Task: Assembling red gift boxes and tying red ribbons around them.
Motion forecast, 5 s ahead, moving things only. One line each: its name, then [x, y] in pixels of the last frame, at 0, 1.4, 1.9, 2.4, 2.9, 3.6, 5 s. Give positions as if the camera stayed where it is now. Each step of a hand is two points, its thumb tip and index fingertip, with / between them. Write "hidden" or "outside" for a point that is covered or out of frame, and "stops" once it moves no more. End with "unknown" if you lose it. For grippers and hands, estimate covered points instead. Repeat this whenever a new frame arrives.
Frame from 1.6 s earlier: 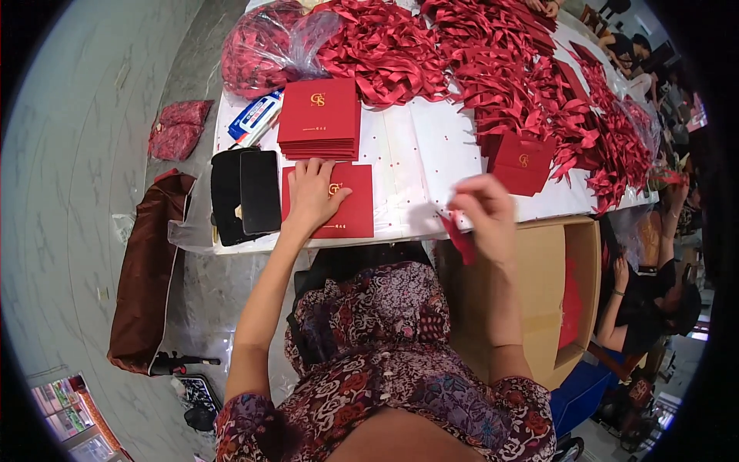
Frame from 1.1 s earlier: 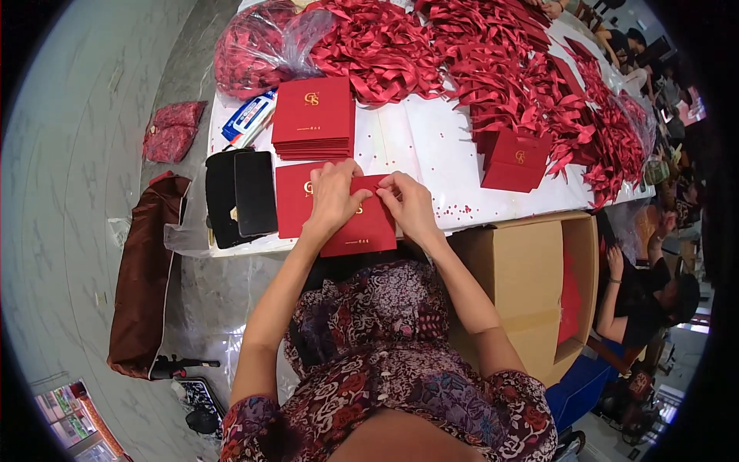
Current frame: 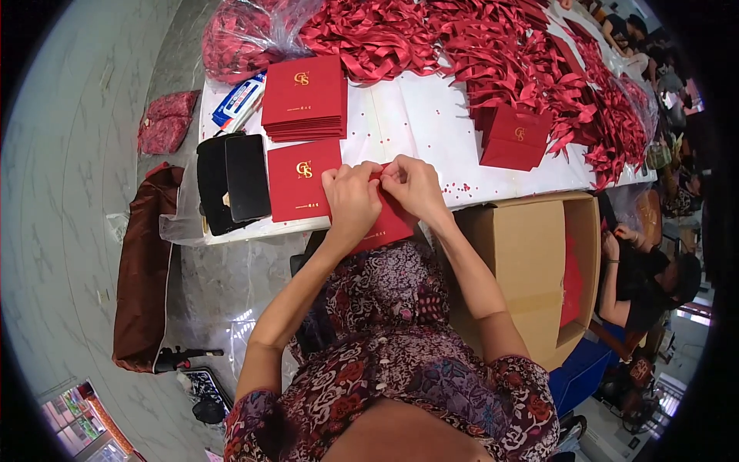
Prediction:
red paper gift bag with gold logo: [372, 213] [371, 184] [368, 179] [368, 179] [371, 183] [382, 193] [385, 207]
red satin ribbon: [380, 176] [395, 154] [392, 151] [385, 152] [380, 140] [390, 150] [397, 217]
left hand: [375, 180]/[376, 169] [376, 150]/[368, 139] [389, 180]/[397, 177] [368, 168]/[384, 164] [347, 168]/[336, 142] [351, 169]/[350, 157] [374, 181]/[371, 174]
right hand: [384, 177]/[390, 176] [409, 184]/[419, 188] [402, 135]/[406, 141] [375, 200]/[372, 190] [374, 165]/[375, 158] [366, 170]/[373, 166] [380, 172]/[379, 173]

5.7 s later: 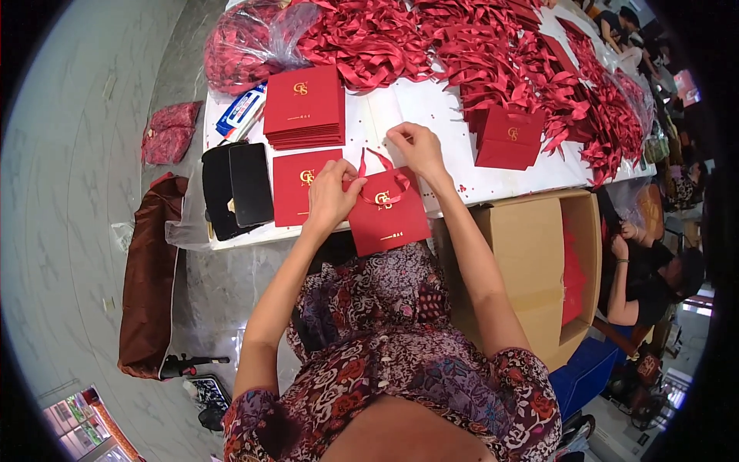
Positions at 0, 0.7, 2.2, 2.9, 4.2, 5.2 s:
red paper gift bag with gold logo: [386, 210] [387, 214] [371, 194] [377, 197] stops
red satin ribbon: [385, 196] [388, 198] [392, 161] [375, 123] [366, 132] [366, 132]
red satin ribbon: hidden hidden hidden hidden [408, 122] [430, 160]
bunch of red satin ribbons: hidden hidden hidden [382, 70] [411, 103] [410, 109]
left hand: [364, 179]/[352, 175] [370, 156]/[366, 154] [371, 207]/[364, 197] [393, 229]/[390, 184] [413, 229]/[394, 185] [382, 177]/[378, 159]
right hand: [386, 137]/[390, 138] [380, 151]/[380, 149] [398, 126]/[395, 130] [383, 98]/[381, 82] [402, 127]/[408, 122] [422, 169]/[416, 167]

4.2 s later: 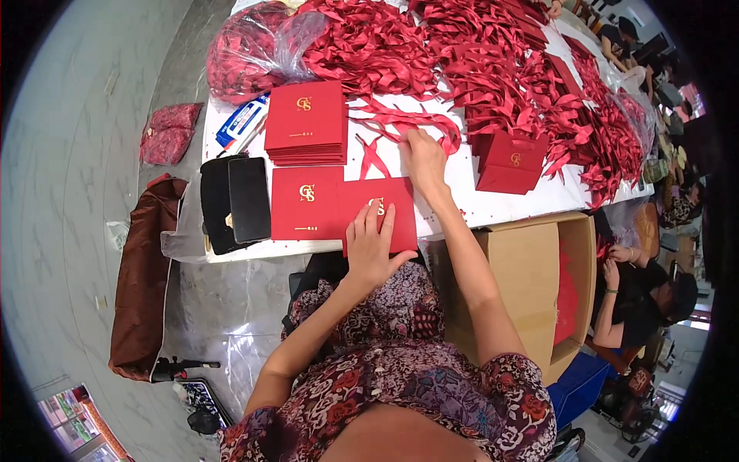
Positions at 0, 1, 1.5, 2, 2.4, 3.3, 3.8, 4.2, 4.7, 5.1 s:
red paper gift bag with gold logo: [379, 216] [377, 216] [378, 222] [375, 225] [373, 228] [368, 227] [366, 226] [356, 216] [356, 211] [353, 203]
red satin ribbon: [406, 141] [428, 183] [438, 181] [436, 179] [402, 192] [406, 216] [394, 200] [391, 197] [383, 182] [383, 189]
left hand: [408, 250]/[390, 206] [379, 197]/[375, 179] [383, 197]/[382, 180] [377, 198]/[378, 187] [381, 199]/[379, 187] [383, 206]/[388, 200] [378, 207]/[373, 198] [372, 187]/[364, 179] [368, 177]/[360, 169] [391, 204]/[387, 190]
right hand: [400, 146]/[407, 141] [420, 193]/[413, 190] [393, 193]/[400, 191] [391, 195]/[398, 191] [393, 194]/[398, 189] [393, 202]/[389, 201] [384, 168]/[379, 171] [408, 202]/[410, 199] [394, 193]/[400, 189] [374, 163]/[377, 171]

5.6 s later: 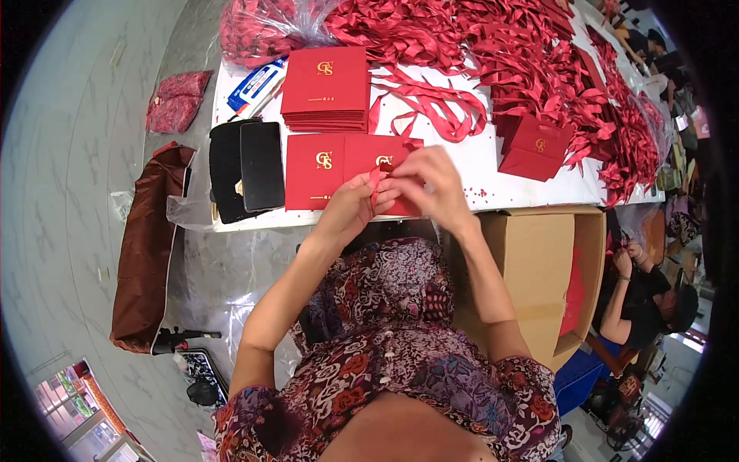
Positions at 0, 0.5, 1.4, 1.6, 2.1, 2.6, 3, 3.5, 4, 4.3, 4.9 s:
red paper gift bag with gold logo: [383, 171] [383, 171] [398, 183] [399, 185] [400, 188] [403, 196] [404, 204] [406, 207] [401, 203] stops
red satin ribbon: [391, 166] [404, 157] [434, 156] [436, 160] [437, 168] [411, 141] [429, 210] [416, 201] [413, 195] [409, 189] [412, 194]
left hand: [374, 180]/[386, 175] [375, 183]/[387, 179] [373, 165]/[366, 141] [374, 167]/[369, 148] [370, 163]/[372, 154] [383, 169]/[377, 160] [392, 178]/[389, 172] [392, 178]/[386, 171] [390, 152]/[379, 148] [384, 148]/[378, 137] [391, 151]/[384, 143]
right hand: [400, 180]/[403, 171] [379, 210]/[380, 200] [390, 161]/[397, 160] [386, 163]/[394, 162] [386, 165]/[394, 165] [390, 168]/[397, 163] [396, 166]/[397, 169] [394, 136]/[396, 141] [411, 146]/[425, 151] [414, 142]/[419, 139] [413, 139]/[410, 141]

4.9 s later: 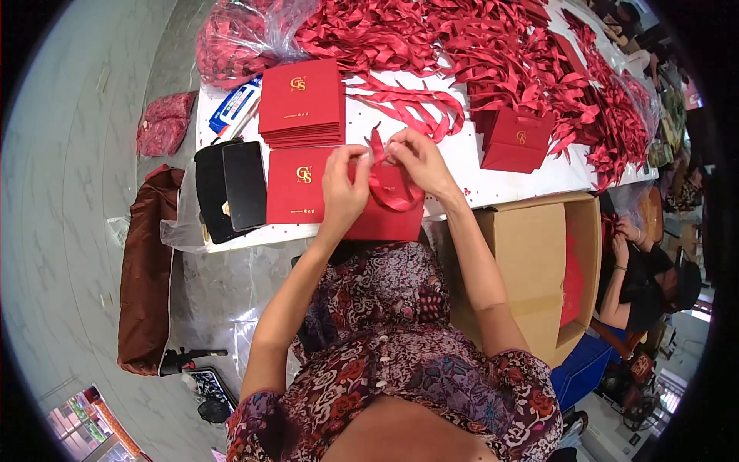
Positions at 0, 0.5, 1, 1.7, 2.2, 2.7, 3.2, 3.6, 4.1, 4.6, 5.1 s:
red paper gift bag with gold logo: [385, 204] [397, 209] [355, 187] [362, 155] [419, 115] [437, 115] stops
red paper gift bag with gold logo: [300, 185] [300, 185] [300, 185] [300, 185] [300, 185] [300, 185] [299, 186] [332, 207] [337, 210] [340, 218] [349, 220]
red satin ribbon: [394, 200] [403, 163] [351, 146] [350, 109] [416, 83] [430, 87] stops
bunch of red satin ribbons: [415, 105] [415, 105] [401, 102] [361, 89] [352, 117] [354, 126] [375, 133] stops
red satin ribbon: hidden hidden hidden hidden hidden hidden [386, 138] [402, 147] [383, 179] [392, 198] [410, 160]
left hand: [370, 159]/[363, 152] [395, 207]/[377, 177] [353, 183]/[329, 163] [358, 143]/[335, 124] [423, 105]/[388, 80] [438, 138]/[427, 103] [321, 188]/[317, 171] [360, 229]/[349, 201] [346, 198]/[327, 167] [349, 196]/[334, 180] [357, 194]/[351, 180]
right hand: [391, 144]/[389, 146] [398, 106]/[399, 108] [399, 120]/[415, 100] [379, 151]/[386, 123] [354, 167]/[357, 142] [354, 164]/[361, 134] [388, 156]/[390, 149] [360, 166]/[374, 162] [370, 154]/[379, 148] [377, 170]/[382, 164] [369, 189]/[376, 184]

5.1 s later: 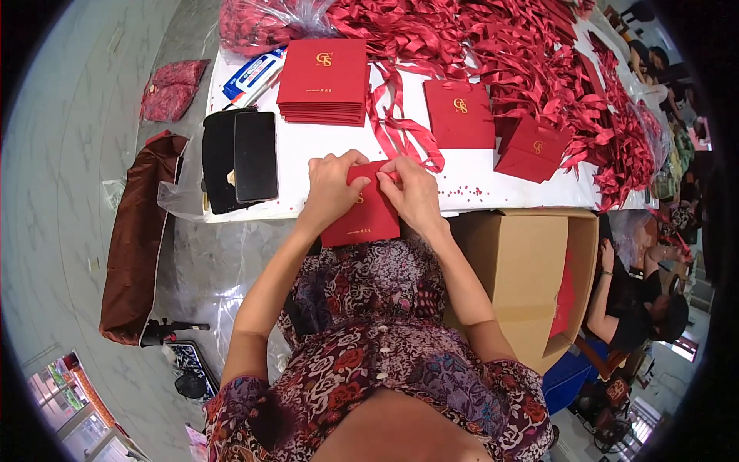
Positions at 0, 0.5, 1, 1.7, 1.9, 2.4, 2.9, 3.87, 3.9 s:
red paper gift bag with gold logo: [359, 204] [357, 203] [356, 209] [368, 215] [352, 212] [353, 195] [363, 180] stops
red satin ribbon: [426, 152] [428, 154] [391, 193] [402, 194] [392, 198] [397, 182] [403, 156] [389, 156] [389, 157]
left hand: [368, 180]/[364, 165] [372, 179]/[378, 167] [364, 188]/[369, 176] [383, 204]/[379, 197] [366, 192]/[361, 185] [363, 166]/[356, 156] [386, 163]/[382, 152] [354, 167]/[351, 165] [348, 164]/[344, 158]
right hand: [381, 176]/[389, 172] [381, 175]/[389, 171] [390, 172]/[392, 169] [401, 151]/[401, 152] [407, 194]/[409, 186] [420, 196]/[425, 185] [402, 160]/[398, 164] [377, 180]/[379, 172] [379, 179]/[381, 172]

